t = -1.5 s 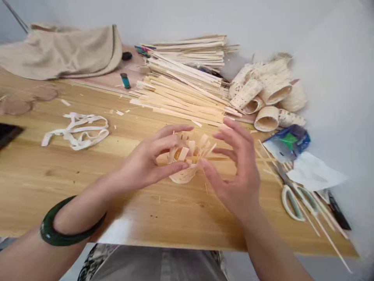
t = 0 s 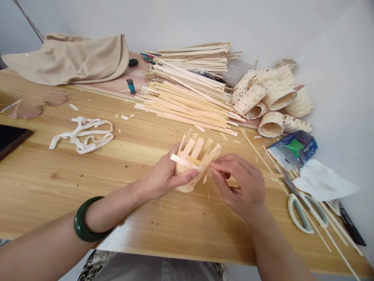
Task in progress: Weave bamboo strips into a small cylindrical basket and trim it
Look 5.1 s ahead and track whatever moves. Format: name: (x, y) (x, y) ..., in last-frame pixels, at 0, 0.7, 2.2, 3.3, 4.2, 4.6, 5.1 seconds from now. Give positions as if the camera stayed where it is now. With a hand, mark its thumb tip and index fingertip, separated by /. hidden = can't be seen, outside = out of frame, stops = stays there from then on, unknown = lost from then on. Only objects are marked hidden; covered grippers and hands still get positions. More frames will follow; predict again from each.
small woven bamboo basket: (191, 165) (188, 163) (176, 155) (189, 150) (191, 178) (192, 182) (191, 176)
long bamboo weaving strip: (219, 167) (215, 161) (269, 159) (264, 228) (290, 221) (289, 244) (277, 215)
left hand: (200, 173)/(200, 151) (190, 152)/(194, 143) (181, 137)/(179, 141) (195, 170)/(197, 160) (198, 175)/(194, 174) (200, 181)/(192, 182) (199, 169)/(199, 165)
right hand: (213, 168)/(208, 174) (210, 163)/(207, 159) (201, 191)/(198, 194) (198, 169)/(199, 147) (196, 180)/(193, 161) (205, 190)/(200, 172) (194, 174)/(197, 162)

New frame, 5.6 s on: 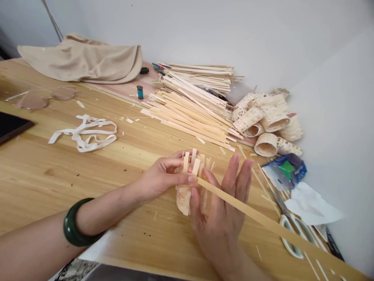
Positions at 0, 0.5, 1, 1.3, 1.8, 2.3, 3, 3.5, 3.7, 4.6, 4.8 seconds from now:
small woven bamboo basket: (191, 186) (192, 187) (196, 195) (194, 198) (186, 184) (188, 179) (192, 180) (192, 169) (191, 166) (192, 172) (192, 172)
long bamboo weaving strip: (272, 226) (276, 213) (281, 209) (279, 218) (277, 178) (237, 179) (240, 176) (232, 173) (228, 170) (239, 169) (241, 171)
left hand: (203, 180)/(200, 177) (200, 183)/(202, 176) (200, 179)/(204, 171) (200, 181)/(203, 175) (193, 165)/(194, 159) (196, 177)/(198, 161) (202, 192)/(199, 169) (197, 191)/(191, 138) (196, 184)/(187, 135) (195, 165)/(201, 148) (205, 188)/(190, 142)
right hand: (193, 189)/(199, 170) (199, 186)/(200, 178) (196, 183)/(201, 186) (195, 187)/(198, 189) (212, 186)/(209, 176) (211, 171)/(207, 177) (216, 167)/(211, 175) (220, 166)/(212, 170) (219, 163)/(212, 164) (217, 164)/(208, 174) (218, 166)/(208, 177)

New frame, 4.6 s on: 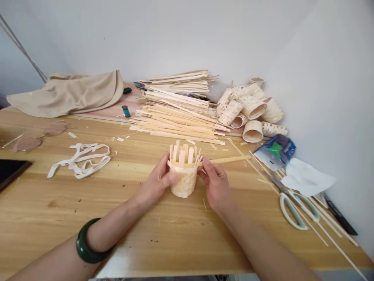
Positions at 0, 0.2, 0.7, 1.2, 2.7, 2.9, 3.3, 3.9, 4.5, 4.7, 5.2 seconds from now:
small woven bamboo basket: (183, 173) (183, 172) (182, 178) (182, 187) (183, 206) (178, 199) (175, 195) (173, 180) (171, 185) (175, 179) (184, 169)
long bamboo weaving strip: (224, 160) (226, 161) (232, 176) (233, 185) (258, 214) (257, 204) (252, 196) (217, 167) (215, 181) (208, 169) (217, 165)
left hand: (181, 165)/(188, 150) (195, 183)/(179, 146) (187, 170)/(185, 161) (185, 171)/(186, 175) (190, 175)/(195, 191) (183, 171)/(195, 185) (182, 167)/(188, 180) (179, 163)/(178, 166) (174, 163)/(183, 171) (180, 162)/(180, 160) (193, 188)/(185, 153)
right hand: (204, 160)/(200, 171) (205, 161)/(199, 173) (196, 170)/(194, 165) (191, 177)/(194, 164) (191, 185)/(194, 187) (196, 185)/(187, 180) (198, 187)/(189, 193) (207, 164)/(201, 170) (198, 172)/(194, 182) (199, 163)/(194, 171) (207, 157)/(203, 162)

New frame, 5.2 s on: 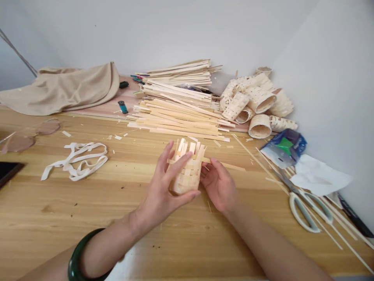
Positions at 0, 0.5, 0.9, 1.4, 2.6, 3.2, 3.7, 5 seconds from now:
small woven bamboo basket: (186, 169) (187, 172) (188, 175) (189, 166) (183, 188) (184, 199) (187, 209) (176, 191)
long bamboo weaving strip: (223, 165) (220, 165) (217, 165) (226, 165) (230, 178) (239, 196) (273, 204) (235, 177)
left hand: (197, 190)/(187, 153) (196, 192)/(189, 162) (197, 191)/(183, 157) (188, 178)/(182, 148) (189, 167)/(182, 150) (193, 177)/(191, 156) (197, 177)/(198, 167) (186, 169)/(181, 154)
right hand: (212, 157)/(207, 162) (209, 158)/(204, 164) (209, 157)/(208, 163) (213, 156)/(206, 165) (193, 176)/(194, 158) (192, 188)/(192, 181) (198, 184)/(203, 192) (205, 184)/(191, 180)

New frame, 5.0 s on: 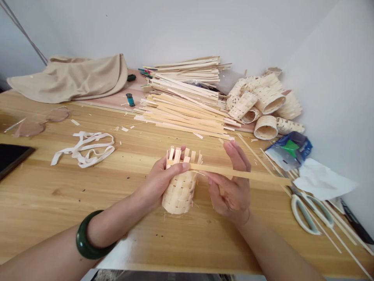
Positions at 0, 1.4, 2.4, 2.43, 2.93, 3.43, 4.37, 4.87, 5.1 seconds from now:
small woven bamboo basket: (181, 184) (187, 199) (188, 188) (187, 189) (185, 190) (187, 171) (186, 174) (188, 175) (183, 183)
long bamboo weaving strip: (240, 173) (261, 192) (233, 165) (236, 167) (233, 173) (224, 164) (228, 167) (232, 168) (227, 170)
left hand: (192, 163)/(186, 149) (198, 169)/(202, 164) (195, 165)/(192, 153) (195, 165)/(193, 154) (194, 163)/(195, 161) (203, 184)/(183, 136) unknown
right hand: (210, 179)/(198, 173) (201, 184)/(201, 186) (199, 174)/(203, 164) (200, 175)/(203, 163) (211, 172)/(208, 171) (209, 156)/(208, 161) (206, 164)/(203, 164) (203, 169)/(200, 163) (204, 168)/(195, 169)

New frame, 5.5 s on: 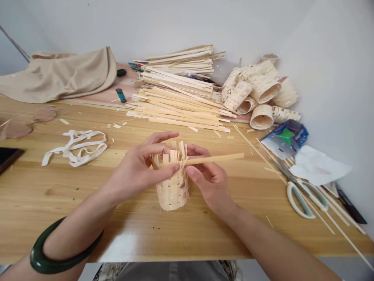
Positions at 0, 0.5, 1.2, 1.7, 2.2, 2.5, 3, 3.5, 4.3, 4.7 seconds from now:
small woven bamboo basket: (172, 180) (177, 183) (187, 181) (191, 189) (183, 181) (182, 179) (188, 166) (181, 168) stops
long bamboo weaving strip: (213, 159) (215, 153) (210, 145) (226, 157) (207, 155) (199, 156) (207, 149) (209, 153) (222, 167) (228, 189)
left hand: (181, 165)/(176, 164) (186, 165)/(171, 171) (188, 164)/(182, 165) (195, 174)/(185, 172) (190, 170)/(181, 143) (190, 173)/(180, 126) (194, 169)/(172, 131) (184, 156)/(173, 131) (186, 154)/(182, 139) (191, 161)/(178, 137)
right hand: (187, 167)/(182, 165) (188, 170)/(185, 157) (196, 159)/(197, 165) (198, 160)/(192, 157) (196, 157)/(204, 161) (193, 157)/(185, 156) (204, 146)/(196, 148) (196, 155)/(194, 146) (198, 165)/(202, 150) (194, 168)/(191, 156)

